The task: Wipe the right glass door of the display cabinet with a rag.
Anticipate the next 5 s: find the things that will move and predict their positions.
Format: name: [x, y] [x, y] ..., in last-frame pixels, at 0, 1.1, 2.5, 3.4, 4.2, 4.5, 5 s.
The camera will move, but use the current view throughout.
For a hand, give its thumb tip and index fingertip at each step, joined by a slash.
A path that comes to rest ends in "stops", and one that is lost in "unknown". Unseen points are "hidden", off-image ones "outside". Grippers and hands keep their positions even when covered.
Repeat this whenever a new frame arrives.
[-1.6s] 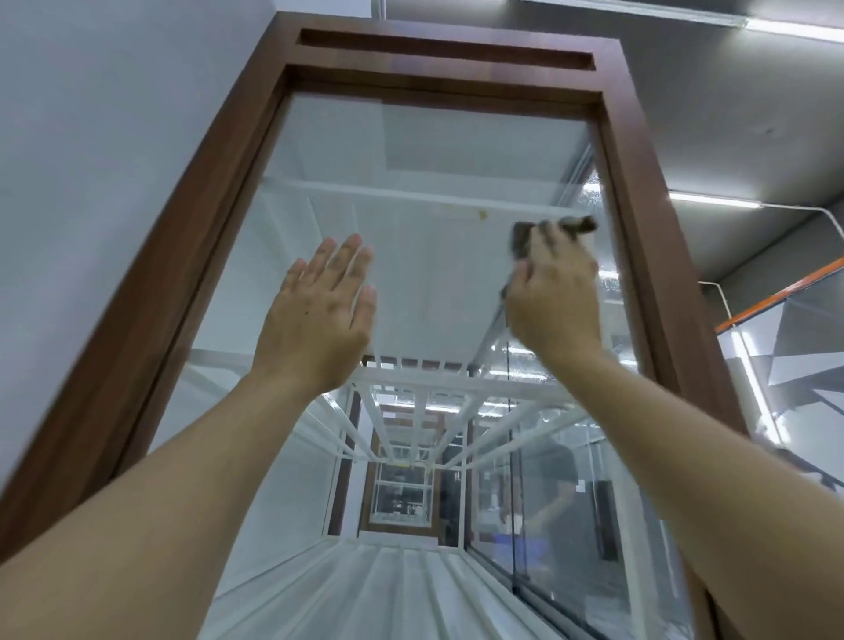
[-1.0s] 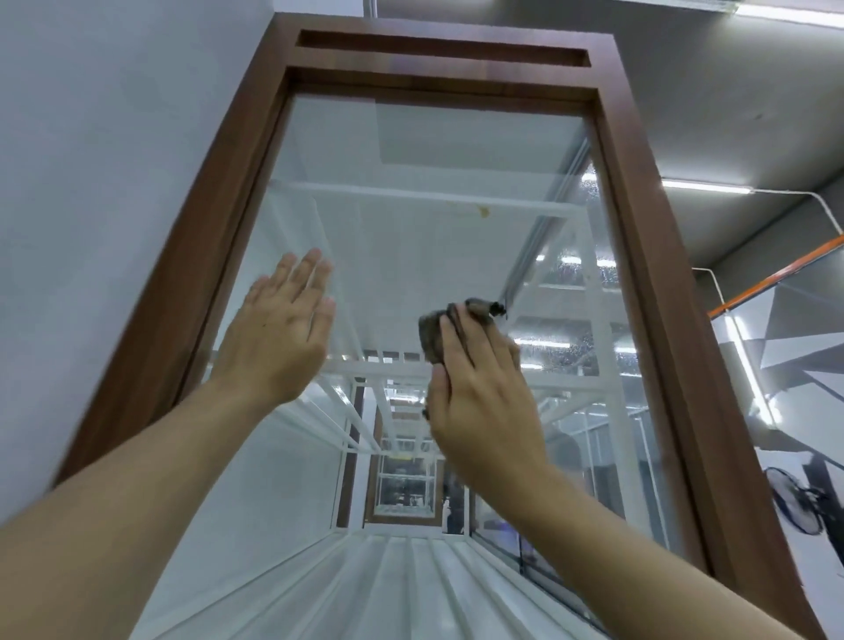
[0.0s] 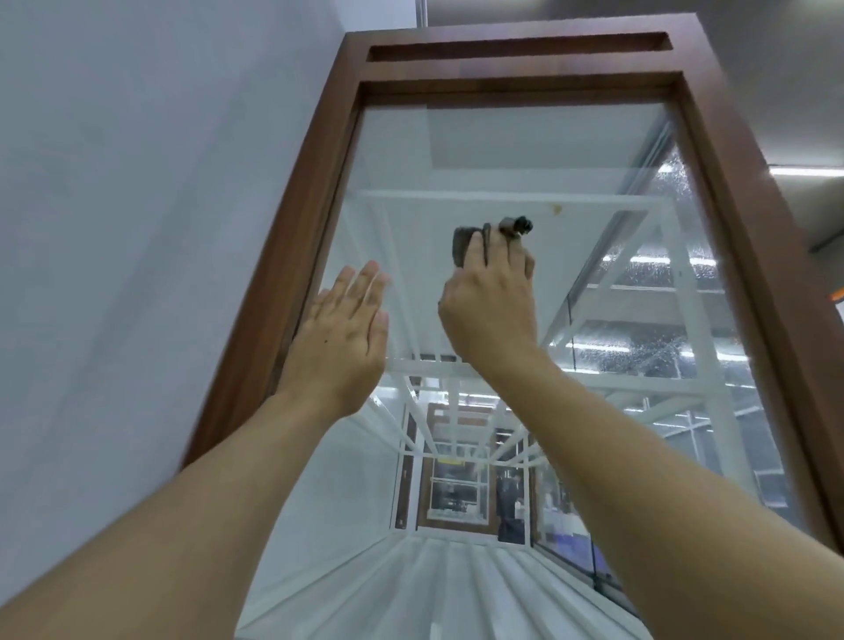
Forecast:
gray-brown striped rag: [483, 243] [370, 321] [277, 434] [278, 498] [336, 425] [447, 353] [411, 384]
left hand: [379, 312]/[382, 266] [315, 301]/[323, 256] [269, 358]/[278, 314] [272, 366]/[279, 314] [274, 376]/[272, 326] [337, 393]/[334, 342] [344, 404]/[339, 348]
right hand: [464, 273]/[487, 232] [371, 363]/[377, 312] [287, 490]/[268, 435] [312, 552]/[277, 491] [357, 480]/[342, 413] [455, 399]/[453, 347] [411, 442]/[413, 382]

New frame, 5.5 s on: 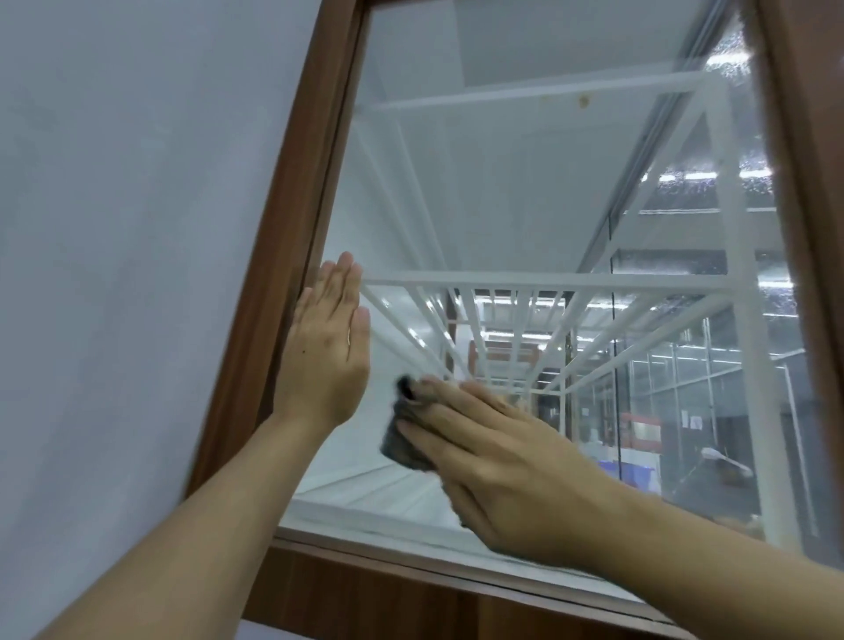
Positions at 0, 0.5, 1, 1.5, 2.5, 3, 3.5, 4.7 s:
gray-brown striped rag: [406, 429] [477, 407] [549, 280] [535, 259] [615, 390] [701, 333] [737, 244] [761, 417]
left hand: [356, 308]/[351, 260] [360, 307]/[349, 264] [427, 320]/[417, 267] [428, 319]/[416, 266] [520, 311]/[506, 255] [545, 332]/[532, 271] [544, 329]/[526, 273] [606, 356]/[586, 293]
right hand: [452, 460]/[412, 404] [507, 452]/[476, 395] [556, 322]/[555, 271] [537, 302]/[542, 251] [639, 448]/[619, 375] [706, 391]/[698, 327] [728, 289]/[737, 238] [744, 481]/[750, 395]

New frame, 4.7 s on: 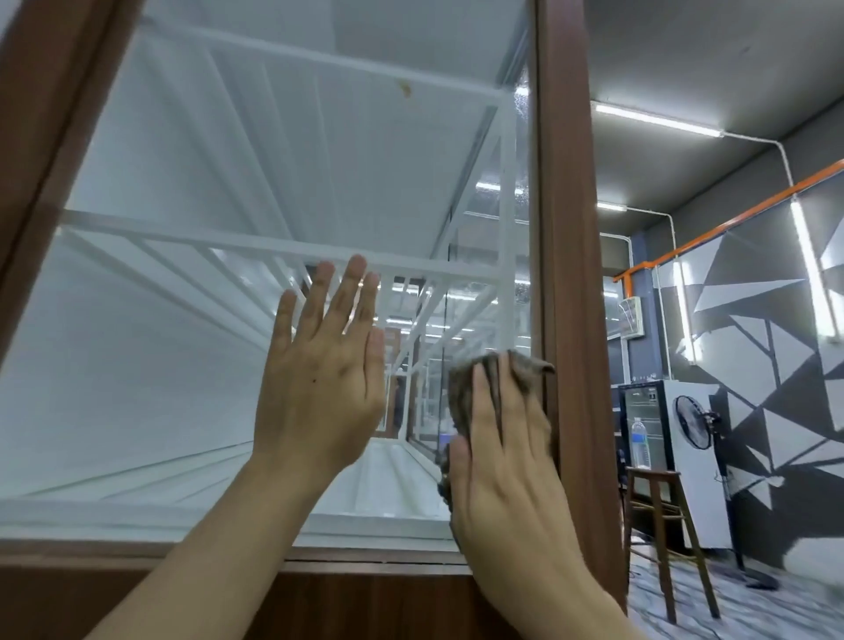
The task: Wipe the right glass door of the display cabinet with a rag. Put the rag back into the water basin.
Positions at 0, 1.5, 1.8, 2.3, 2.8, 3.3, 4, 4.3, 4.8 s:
gray-brown striped rag: [483, 383] [94, 517] outside outside outside [44, 626] [713, 313] [782, 333] [692, 392]
left hand: [373, 329]/[368, 270] [76, 363]/[95, 294] outside outside outside outside [672, 262]/[681, 278] [744, 297]/[742, 325] [659, 370]/[670, 385]
right hand: [461, 436]/[481, 365] [147, 534]/[97, 521] outside outside outside [50, 632]/outside [706, 310]/[653, 296] [779, 330]/[735, 325] [687, 387]/[665, 385]

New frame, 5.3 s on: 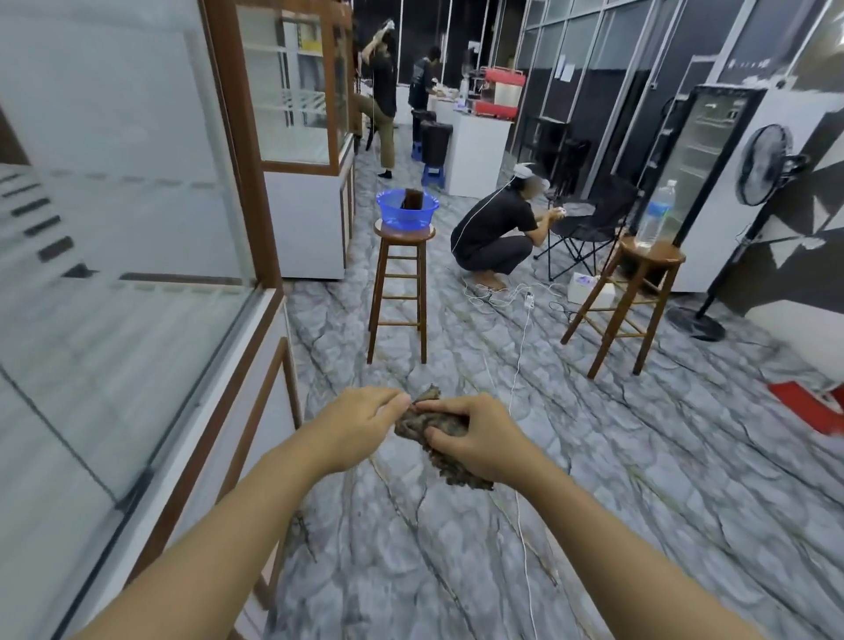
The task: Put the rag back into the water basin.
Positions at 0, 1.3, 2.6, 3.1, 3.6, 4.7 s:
gray-brown striped rag: [435, 431] [408, 225] [409, 200] [407, 202] [408, 202] [407, 210]
left hand: [407, 393]/[399, 415] [393, 214]/[390, 230] [405, 195]/[406, 197] [399, 197]/[397, 199] [400, 189]/[398, 197] [402, 208]/[401, 209]
right hand: [429, 426]/[414, 407] [406, 222]/[400, 220] [411, 200]/[411, 201] [411, 197]/[411, 198] [417, 203]/[416, 204] [413, 212]/[410, 205]

